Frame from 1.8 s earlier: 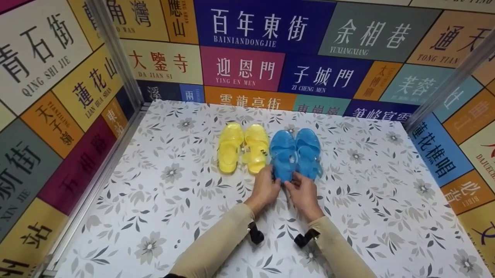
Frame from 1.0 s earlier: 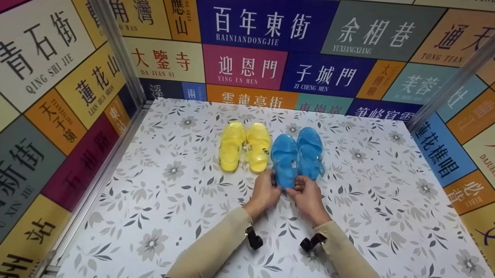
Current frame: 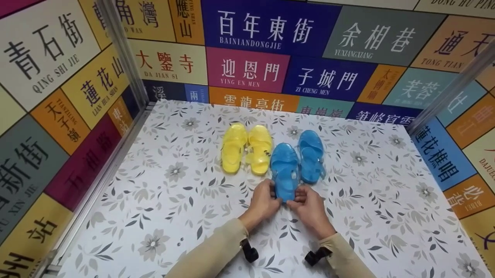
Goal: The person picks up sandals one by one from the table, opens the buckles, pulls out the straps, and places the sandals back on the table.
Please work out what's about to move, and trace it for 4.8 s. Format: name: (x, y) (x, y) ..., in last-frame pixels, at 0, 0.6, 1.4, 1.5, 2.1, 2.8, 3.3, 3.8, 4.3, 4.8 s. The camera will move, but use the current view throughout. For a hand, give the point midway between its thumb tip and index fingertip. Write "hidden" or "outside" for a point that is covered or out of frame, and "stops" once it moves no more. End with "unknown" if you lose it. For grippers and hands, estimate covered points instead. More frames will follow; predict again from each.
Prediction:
left hand: (283, 190) (282, 196) (273, 191) (274, 187) (274, 181) (276, 181) stops
right hand: (296, 193) (295, 198) (304, 188) (304, 182) (276, 175) (278, 179) stops

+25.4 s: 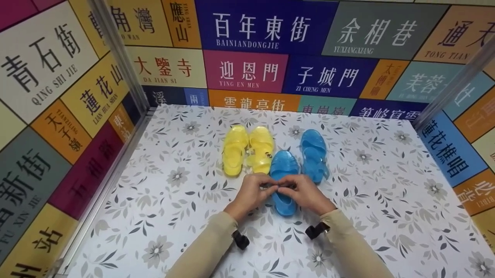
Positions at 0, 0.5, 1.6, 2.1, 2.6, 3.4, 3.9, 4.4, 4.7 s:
right hand: (280, 183) (281, 184) (280, 183) (281, 184) (284, 184) (281, 184) (285, 181) (286, 180) (291, 177)

